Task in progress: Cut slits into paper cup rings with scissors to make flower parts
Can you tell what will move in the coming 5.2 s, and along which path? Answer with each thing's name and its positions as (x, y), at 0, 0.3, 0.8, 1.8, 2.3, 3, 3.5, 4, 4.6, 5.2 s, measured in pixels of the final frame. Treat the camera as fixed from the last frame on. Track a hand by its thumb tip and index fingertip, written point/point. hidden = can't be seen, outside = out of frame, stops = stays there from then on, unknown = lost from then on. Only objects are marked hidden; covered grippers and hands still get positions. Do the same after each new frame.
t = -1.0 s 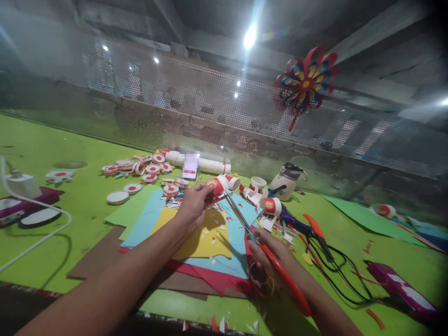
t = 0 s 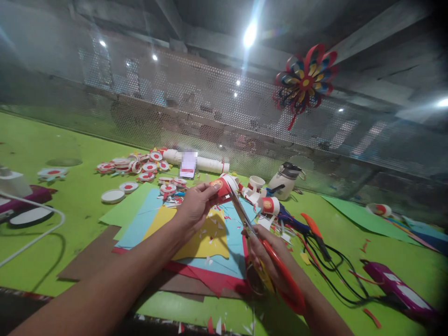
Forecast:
red and white paper cup: (225, 187) (226, 186) (227, 186) (227, 187) (227, 187) (228, 188) (228, 188) (231, 189) (231, 191) (222, 226)
left hand: (223, 186)/(221, 189) (221, 185)/(220, 191) (224, 186)/(218, 191) (224, 185)/(218, 189) (224, 186)/(219, 190) (227, 189)/(223, 193) (228, 189)/(224, 193) (231, 193)/(226, 195) stops
right hand: (249, 235)/(246, 243) (249, 233)/(244, 242) (250, 233)/(241, 241) (252, 237)/(240, 239) (252, 237)/(241, 241) (250, 237)/(240, 237) (250, 239)/(240, 241) (252, 238)/(243, 240) (251, 241)/(246, 250) (253, 236)/(254, 253)

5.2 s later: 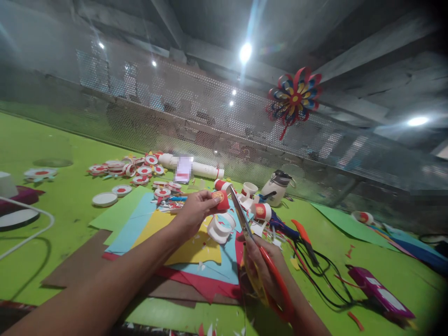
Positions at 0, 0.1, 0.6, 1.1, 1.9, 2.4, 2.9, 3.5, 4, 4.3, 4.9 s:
large red-and-yellow-handled scissors: (250, 241) (249, 241) (250, 246) (251, 247) (251, 250) (250, 250) (252, 249) (251, 249) stops
red paper cutout with gold emblem: (221, 201) (219, 199) (216, 191) (219, 193) (225, 198) (226, 200) (228, 200) stops
left hand: (225, 199)/(219, 203) (223, 196)/(219, 201) (216, 189)/(213, 192) (223, 199)/(228, 191) (226, 206)/(231, 199) (226, 209)/(232, 198) (223, 203)/(224, 194) (226, 202)/(225, 207) (227, 201)/(225, 206) (227, 202)/(224, 208) (226, 202)/(223, 209)
right hand: (246, 240)/(246, 257) (246, 242)/(248, 259) (246, 246)/(248, 268) (248, 249)/(253, 269) (245, 251)/(248, 268) (244, 252)/(250, 270) (247, 249)/(242, 260) (245, 250)/(236, 250) (241, 251)/(233, 246) (240, 249)/(233, 248) (240, 252)/(234, 253)

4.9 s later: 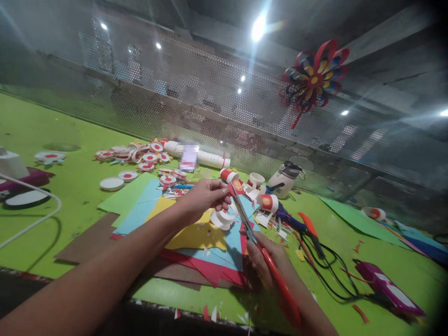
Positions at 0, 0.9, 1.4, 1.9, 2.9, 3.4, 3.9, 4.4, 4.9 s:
large red-and-yellow-handled scissors: (255, 241) (255, 240) (254, 239) (254, 240) (259, 233) (260, 209) (245, 194) (249, 192) (261, 236)
red paper cutout with gold emblem: (237, 188) (237, 187) (238, 187) (237, 186) (232, 203) (232, 203) (229, 202) (229, 191) (228, 174)
left hand: (233, 191)/(230, 197) (234, 190)/(229, 198) (235, 191)/(230, 197) (234, 191)/(230, 197) (218, 187)/(215, 188) (221, 199)/(220, 200) (227, 207)/(224, 212) (227, 191)/(226, 193) (224, 179)/(222, 179)
right hand: (246, 241)/(239, 241) (248, 240)/(239, 237) (248, 240)/(238, 238) (248, 240)/(238, 240) (253, 233)/(251, 244) (250, 206)/(249, 202) (237, 193)/(235, 189) (240, 191)/(241, 185) (253, 238)/(251, 248)

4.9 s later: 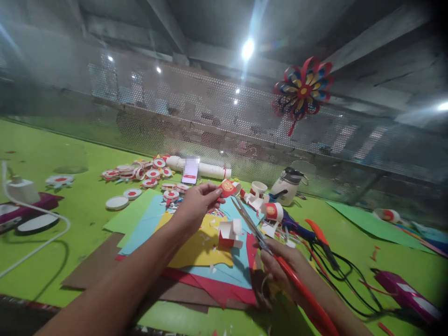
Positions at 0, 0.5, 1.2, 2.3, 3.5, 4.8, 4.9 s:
red paper cutout with gold emblem: (227, 188) (233, 197) (231, 199) (231, 200) (232, 200) hidden hidden
left hand: (225, 192)/(223, 192) (230, 199)/(230, 201) (228, 200)/(228, 203) (229, 200)/(229, 203) (229, 202)/(227, 205) (214, 224)/(215, 221) (213, 233)/(216, 229)
right hand: (258, 251)/(258, 261) (254, 250)/(257, 264) (251, 251)/(257, 268) (250, 250)/(240, 246) (249, 252)/(242, 248) (262, 244)/(266, 266) (262, 244)/(264, 265)

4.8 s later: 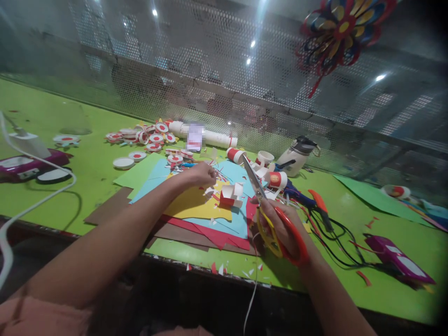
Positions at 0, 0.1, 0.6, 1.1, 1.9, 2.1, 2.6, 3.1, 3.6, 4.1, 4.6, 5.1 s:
large red-and-yellow-handled scissors: (264, 201) (263, 202) (263, 202) (262, 203) (264, 201) (265, 201) (262, 206) (269, 206) (275, 188) (291, 172) (280, 174) (260, 202)
red paper cutout with gold emblem: hidden hidden hidden hidden hidden hidden (223, 151) (234, 163) (256, 209) (259, 180) (253, 175) (234, 147)
left hand: (216, 185)/(217, 183) (214, 193)/(218, 190) (217, 194)/(216, 194) (218, 181)/(222, 178) (213, 195)/(216, 188) (213, 180)/(212, 180) (222, 152)/(215, 154) (232, 160)/(228, 163) (257, 201)/(252, 203) (259, 183)/(249, 188) (250, 178)/(243, 184) (230, 151)/(224, 158)
right hand: (262, 202)/(263, 221) (261, 202)/(261, 220) (262, 202)/(250, 209) (261, 203)/(248, 208) (263, 203)/(262, 221) (262, 203)/(266, 224) (258, 208)/(255, 219) (265, 207)/(263, 219) (258, 197)/(257, 184) (268, 174)/(274, 163) (265, 172)/(265, 165) (252, 206)/(249, 214)

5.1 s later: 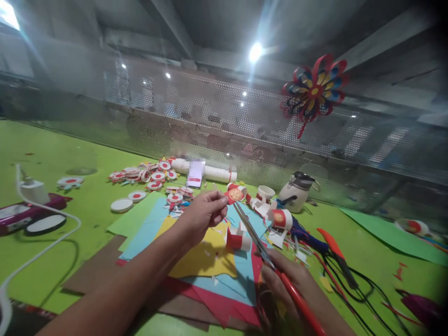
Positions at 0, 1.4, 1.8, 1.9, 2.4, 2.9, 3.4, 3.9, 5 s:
red paper cutout with gold emblem: (235, 194) (241, 205) (241, 205) (242, 205) (241, 205) (241, 205) (241, 208) (240, 207) hidden
left hand: (232, 199)/(226, 205) (238, 208)/(232, 214) (238, 208)/(232, 214) (238, 209)/(232, 214) (238, 208)/(232, 214) (239, 209)/(232, 214) (238, 211)/(232, 215) (238, 211)/(231, 215) (224, 194)/(222, 199)
right hand: (260, 267)/(257, 274) (264, 267)/(260, 283) (264, 264)/(268, 288) (262, 264)/(262, 284) (262, 264)/(252, 269) (261, 262)/(251, 266) (260, 259)/(248, 265) (258, 259)/(255, 281) (256, 261)/(248, 270)

